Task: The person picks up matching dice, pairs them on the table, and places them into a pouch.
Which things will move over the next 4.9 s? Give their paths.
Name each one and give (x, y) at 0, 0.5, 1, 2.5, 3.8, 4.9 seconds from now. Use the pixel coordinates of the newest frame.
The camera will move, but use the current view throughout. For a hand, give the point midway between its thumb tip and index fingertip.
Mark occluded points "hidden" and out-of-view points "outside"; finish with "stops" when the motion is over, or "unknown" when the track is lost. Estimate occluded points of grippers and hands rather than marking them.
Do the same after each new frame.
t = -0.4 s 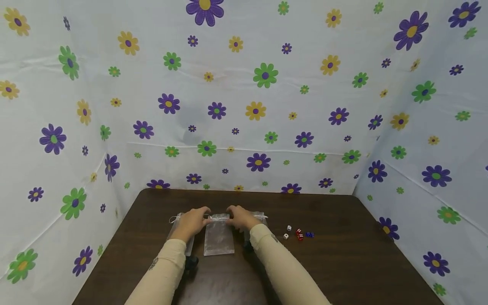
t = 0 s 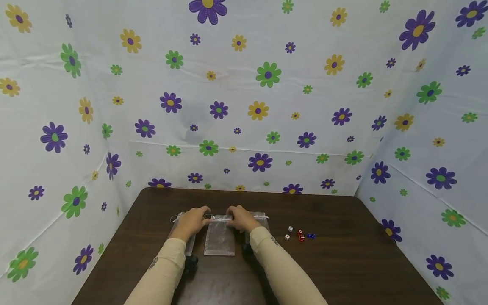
sheer white drawstring pouch: (220, 236) (220, 235) (224, 234) (220, 220) (219, 232) (218, 231)
left hand: (209, 219) (213, 216) (217, 218) (211, 221) (211, 235) (208, 236)
right hand: (226, 223) (228, 222) (228, 217) (228, 223) (225, 232) (287, 227)

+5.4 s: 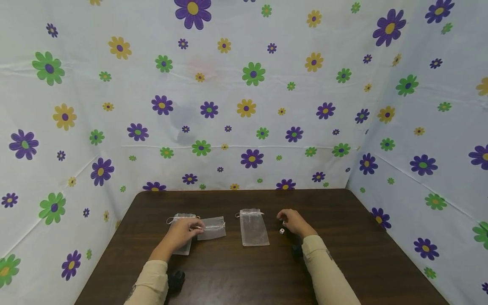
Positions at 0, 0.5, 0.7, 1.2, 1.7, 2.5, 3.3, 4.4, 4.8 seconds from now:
white die: (283, 222) (277, 219) (272, 217) stops
white die: (282, 230) (282, 230) (282, 230) (282, 230) (282, 230) hidden (282, 230) (272, 219) (272, 220)
right hand: (281, 224) (277, 221) (272, 219) (266, 221) (266, 222) (278, 228) (279, 230) (269, 220) (268, 221)

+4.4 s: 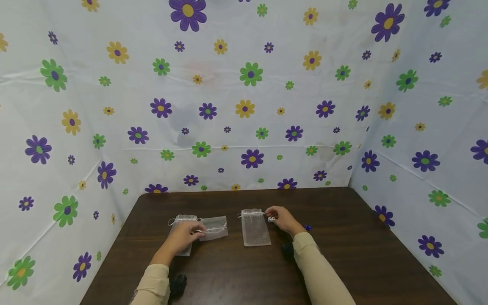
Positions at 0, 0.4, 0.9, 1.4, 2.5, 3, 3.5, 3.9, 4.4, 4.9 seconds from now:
white die: (270, 219) (270, 219) (269, 219) (270, 219) (249, 201) (232, 200) (218, 208) (216, 220) (215, 235) (213, 234)
right hand: (270, 220) (269, 221) (267, 221) (267, 220) (245, 203) (228, 202) (213, 210) (211, 214) (228, 206) (260, 208)

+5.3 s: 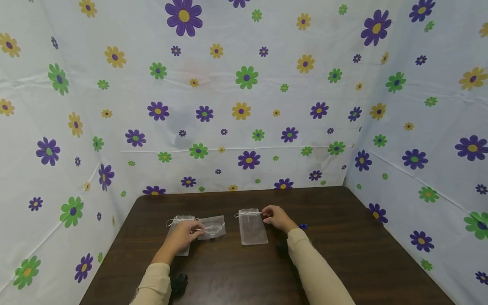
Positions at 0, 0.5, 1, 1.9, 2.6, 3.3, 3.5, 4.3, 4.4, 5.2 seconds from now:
white die: (270, 219) (270, 218) (270, 218) (271, 218) (253, 207) (225, 212) (220, 212) hidden hidden (213, 230)
left hand: (203, 235) (202, 236) (203, 235) (204, 236) (204, 236) (203, 234) (204, 235) (202, 234) (202, 235) (199, 219)
right hand: (264, 218) (267, 221) (267, 221) (266, 220) (249, 210) (219, 212) (214, 214) (213, 231) (214, 231) (213, 216)

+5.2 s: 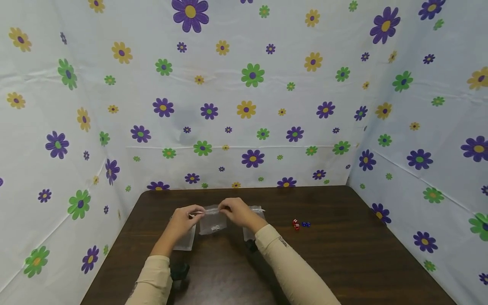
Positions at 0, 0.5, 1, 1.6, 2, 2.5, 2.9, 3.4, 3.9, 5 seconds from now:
white die: (213, 228) (215, 237) (216, 239) (217, 242) (218, 241) (219, 240) (219, 239) (219, 238) (219, 238) hidden
white die: (217, 227) (219, 236) (219, 238) (221, 241) (222, 240) (223, 240) (223, 239) (224, 237) (223, 237) hidden
left hand: (203, 216) (203, 211) (200, 207) (198, 210) (197, 210) (196, 210) (197, 209) (194, 213) (202, 209) (239, 224)
right hand: (217, 213) (218, 209) (221, 208) (225, 209) (229, 207) (233, 206) (233, 206) (234, 209) (247, 205) (263, 222)

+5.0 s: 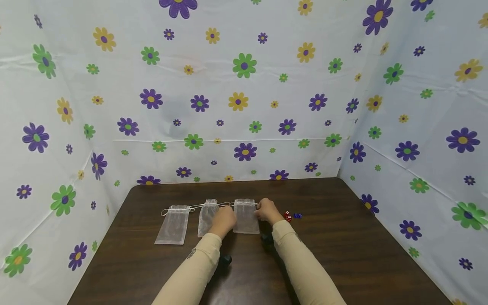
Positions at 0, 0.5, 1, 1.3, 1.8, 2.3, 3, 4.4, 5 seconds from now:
left hand: (232, 218) (234, 214) (235, 210) (235, 209) (239, 222) (237, 223) (239, 211) (241, 217) (241, 217)
right hand: (256, 216) (252, 209) (253, 206) (256, 210) (259, 222) (257, 222) (257, 223) (274, 206) (282, 211)

